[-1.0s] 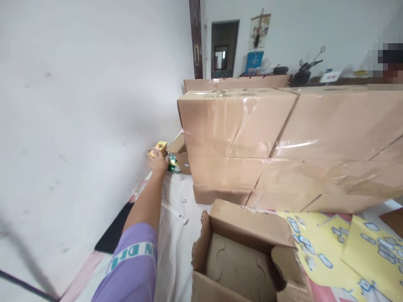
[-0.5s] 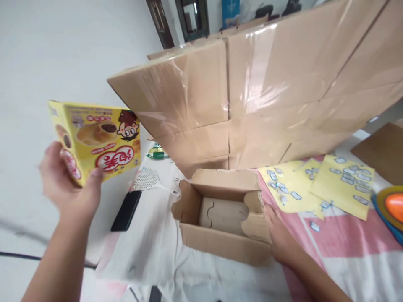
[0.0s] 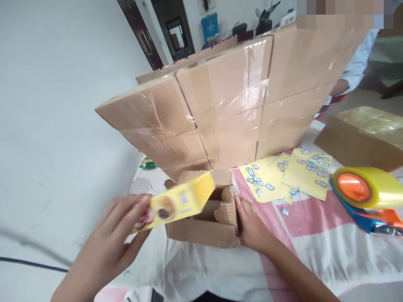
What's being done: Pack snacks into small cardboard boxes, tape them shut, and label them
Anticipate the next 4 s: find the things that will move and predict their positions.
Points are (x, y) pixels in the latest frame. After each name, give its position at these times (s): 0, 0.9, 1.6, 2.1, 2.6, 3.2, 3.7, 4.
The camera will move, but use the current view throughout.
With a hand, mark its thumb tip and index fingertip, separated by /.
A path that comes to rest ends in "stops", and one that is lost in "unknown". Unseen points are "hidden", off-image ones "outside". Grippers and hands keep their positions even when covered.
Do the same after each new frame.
yellow snack box: (173, 204) (198, 206) (188, 209) (201, 200) (212, 214) (212, 214) hidden hidden
small cardboard box: (203, 211) (195, 216) (195, 218) (198, 213) (211, 215) (215, 215) (218, 214) (222, 214)
left hand: (146, 220)/(159, 200) (187, 213)/(192, 201) (235, 200)/(227, 199) (207, 214)/(209, 207) (192, 257)/(185, 206) (186, 232)/(179, 207) (223, 235)/(213, 215) (227, 233)/(214, 216)
right hand: (234, 232)/(234, 193) (229, 239)/(230, 197) (229, 236)/(230, 195) (232, 233)/(235, 193) (242, 217)/(238, 192) (255, 221)/(248, 191) (247, 219)/(236, 199) (248, 216)/(239, 196)

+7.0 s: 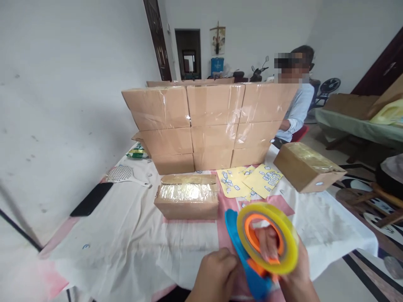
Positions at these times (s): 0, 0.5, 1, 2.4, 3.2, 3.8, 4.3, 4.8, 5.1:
tape dispenser with yellow tape roll: (263, 247) (292, 215) (275, 208) (271, 198) stops
strip of clear tape: (228, 241) (185, 220) (183, 213) (171, 213) (175, 194) (184, 186) stops
left hand: (223, 251)/(227, 258) (186, 207)/(188, 203) (183, 207)/(186, 203) (171, 216)/(177, 207) (163, 207)/(157, 198) (187, 209)/(189, 196) (194, 213)/(188, 197) (194, 214)/(188, 200) (193, 210)/(188, 197)
right hand: (281, 223)/(261, 231) (301, 205)/(296, 207) (270, 198)/(277, 187) (178, 202)/(174, 211) (181, 183)/(179, 186) (186, 178)/(183, 181) (218, 163)/(218, 156) (271, 172)/(270, 170) (265, 170)/(267, 169)

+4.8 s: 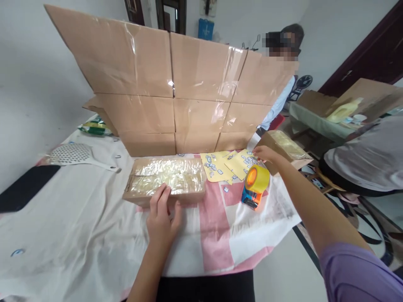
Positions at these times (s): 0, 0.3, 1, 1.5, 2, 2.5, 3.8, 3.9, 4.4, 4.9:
small blue-edged white label: hidden hidden hidden (249, 152) (234, 163) (196, 186) (194, 186) stops
left hand: (176, 200)/(170, 186) (176, 195)/(170, 183) (175, 196)/(169, 183) (176, 196)/(168, 182) (168, 195)/(166, 183) (157, 194)/(154, 185) (157, 195)/(152, 186) (157, 195)/(153, 185) (157, 195)/(153, 185) (160, 195)/(156, 183)
right hand: (253, 156)/(253, 154) (247, 155)/(248, 154) (251, 155)/(250, 155) (250, 155)/(249, 155) (234, 160)/(233, 161) (199, 185)/(196, 182) (198, 184)/(196, 179) (198, 185)/(194, 180) (196, 186)/(195, 180) (195, 185)/(193, 184)

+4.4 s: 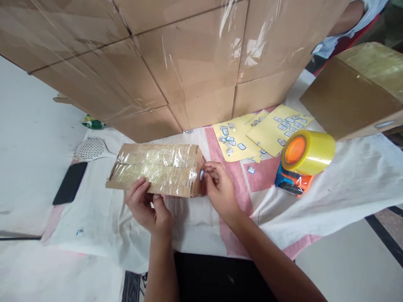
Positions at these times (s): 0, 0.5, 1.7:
right hand: (207, 174)/(204, 167) (205, 173)/(203, 171) (191, 199)/(201, 170)

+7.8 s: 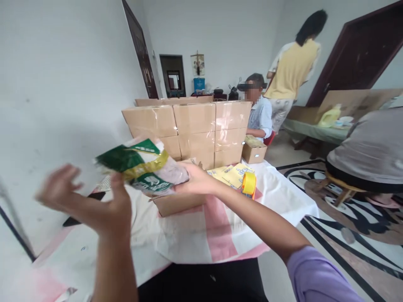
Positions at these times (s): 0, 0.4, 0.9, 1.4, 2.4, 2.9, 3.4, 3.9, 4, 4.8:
small cardboard box: (179, 198) (186, 185) (178, 184) (178, 186) stops
tape dispenser with yellow tape roll: (249, 185) (249, 185) (249, 185) (249, 185) (249, 185) (241, 188) (219, 192) (216, 199) (217, 199) (220, 196)
green and white snack bag: (145, 166) (181, 178) (175, 187) hidden hidden hidden hidden hidden hidden hidden
left hand: (127, 176)/(94, 162) (167, 203)/(171, 192) (160, 210)/(162, 201) (160, 190)/(156, 187) (192, 189)/(185, 182) (186, 193)/(185, 180) (214, 207)/(215, 204) (222, 208)/(212, 185) (223, 208)/(211, 184) (220, 212)/(218, 209)
right hand: (172, 191)/(166, 172) (196, 182)/(191, 178) (193, 172)/(192, 168) (195, 169)/(192, 172) (254, 177)/(262, 179) (238, 184)/(241, 182) (227, 187)/(220, 187) (225, 187)/(216, 192) (227, 188)/(216, 190) (223, 194)/(221, 192)

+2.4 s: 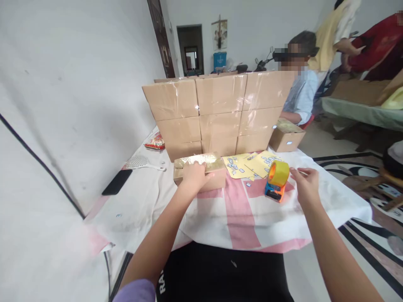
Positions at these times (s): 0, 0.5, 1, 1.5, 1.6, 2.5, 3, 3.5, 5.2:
tape dispenser with yellow tape roll: (276, 180) (272, 178) (245, 179) (242, 187) (243, 187) (246, 184) (248, 181) (246, 191) (277, 182)
strip of clear tape: hidden hidden hidden hidden hidden hidden hidden (243, 215) (174, 187)
left hand: (213, 174)/(205, 166) (208, 177)/(206, 164) (237, 195)/(238, 192) (246, 197)/(236, 172) (248, 197)/(235, 170) (243, 200)/(241, 197) (244, 201)/(246, 204) (243, 216)/(243, 217) (169, 185)/(174, 192)
right hand: (290, 166)/(299, 170) (266, 174)/(269, 172) (254, 175)/(244, 174) (252, 176)/(239, 179) (255, 176)/(239, 177) (249, 183)/(246, 180) (247, 179)/(246, 177) (246, 180)/(245, 180) (287, 170)/(299, 164)

